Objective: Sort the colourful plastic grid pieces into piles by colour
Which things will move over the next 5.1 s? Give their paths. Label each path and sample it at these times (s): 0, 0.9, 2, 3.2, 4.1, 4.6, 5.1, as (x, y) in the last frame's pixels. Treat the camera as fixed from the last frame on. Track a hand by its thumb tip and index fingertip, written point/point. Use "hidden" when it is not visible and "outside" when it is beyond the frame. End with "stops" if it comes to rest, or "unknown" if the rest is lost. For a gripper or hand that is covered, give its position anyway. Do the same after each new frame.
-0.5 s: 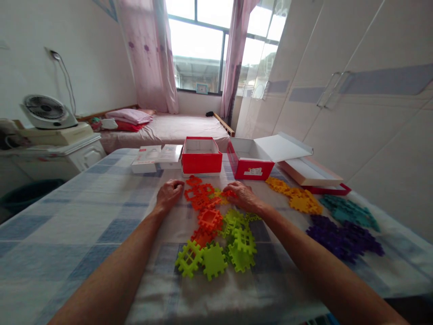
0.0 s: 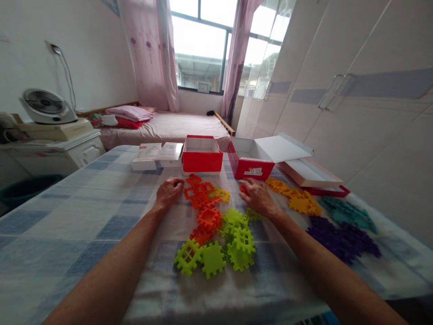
orange grid pieces: (244, 189) (254, 193) stops
yellow grid piece: (223, 195) (276, 185) (270, 183) stops
bunch of orange grid pieces: (201, 191) (201, 191) (197, 187) hidden (251, 180) (247, 187) (247, 187)
orange grid piece: (209, 218) (209, 218) (209, 218) (209, 218) (209, 218) (202, 221) (191, 212)
right hand: (239, 193)/(237, 184) (273, 190)/(274, 182) (204, 179)/(204, 183) unknown

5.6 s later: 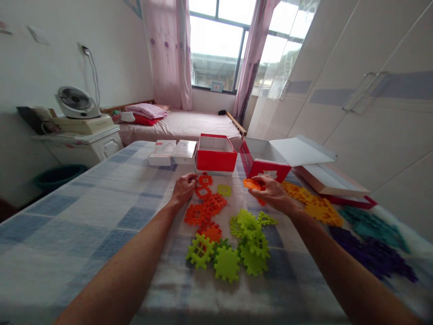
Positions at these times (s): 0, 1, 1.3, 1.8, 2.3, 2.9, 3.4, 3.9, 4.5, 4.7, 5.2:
orange grid piece: (252, 184) (266, 191) (266, 191) (266, 191) hidden hidden hidden hidden hidden hidden hidden
cluster of orange grid pieces: (204, 209) (198, 203) (197, 200) (204, 197) (257, 180) (269, 192) stops
orange grid piece: (203, 192) (203, 192) (203, 192) (203, 192) (203, 192) (209, 206) (218, 185) (240, 175) (279, 205) stops
orange grid piece: (204, 180) (204, 180) (204, 180) (204, 180) (205, 180) (205, 180) (212, 183) (238, 176) (277, 203) stops
left hand: (196, 180)/(199, 177) (193, 180)/(198, 176) (201, 178)/(204, 176) (206, 179)/(207, 176) (202, 179)/(203, 176) (202, 183)/(207, 176) (204, 185)/(206, 180) (216, 186)/(214, 169) (210, 181)/(213, 179) (219, 187)/(220, 186) (207, 231)/(201, 218)
right hand: (250, 189)/(250, 180) (199, 215)/(202, 195) (199, 215)/(202, 194) (201, 212)/(202, 193) (255, 186)/(261, 176) (210, 215)/(209, 205) (224, 183)/(219, 184) (244, 175)/(241, 169) (276, 199)/(272, 188) (241, 224)/(232, 215) (210, 238)/(211, 227)

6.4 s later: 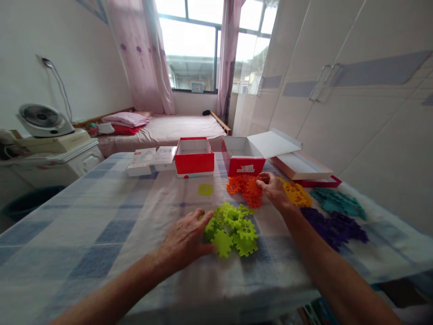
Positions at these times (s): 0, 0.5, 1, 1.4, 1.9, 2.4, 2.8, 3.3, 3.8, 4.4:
small green grid piece: (206, 190) (211, 192) (216, 212) hidden hidden hidden hidden hidden hidden hidden
left hand: (212, 243)/(214, 214) (216, 198)/(216, 190) (224, 216)/(223, 202) (220, 272)/(229, 218) (211, 181)/(214, 186) (213, 188)/(214, 191) stops
right hand: (257, 180)/(259, 175) (252, 221)/(252, 211) (242, 224)/(247, 208) (232, 262)/(238, 217) (236, 232)/(241, 211) (234, 232)/(240, 212) (233, 234)/(239, 213) (234, 234)/(240, 213) (259, 220)/(259, 202) (299, 176)/(298, 172)

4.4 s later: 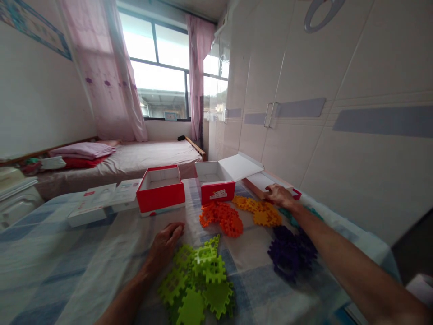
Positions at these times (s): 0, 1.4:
beige box lid: (265, 187) (208, 169)
right hand: (266, 195)/(265, 190) (220, 192)/(222, 179)

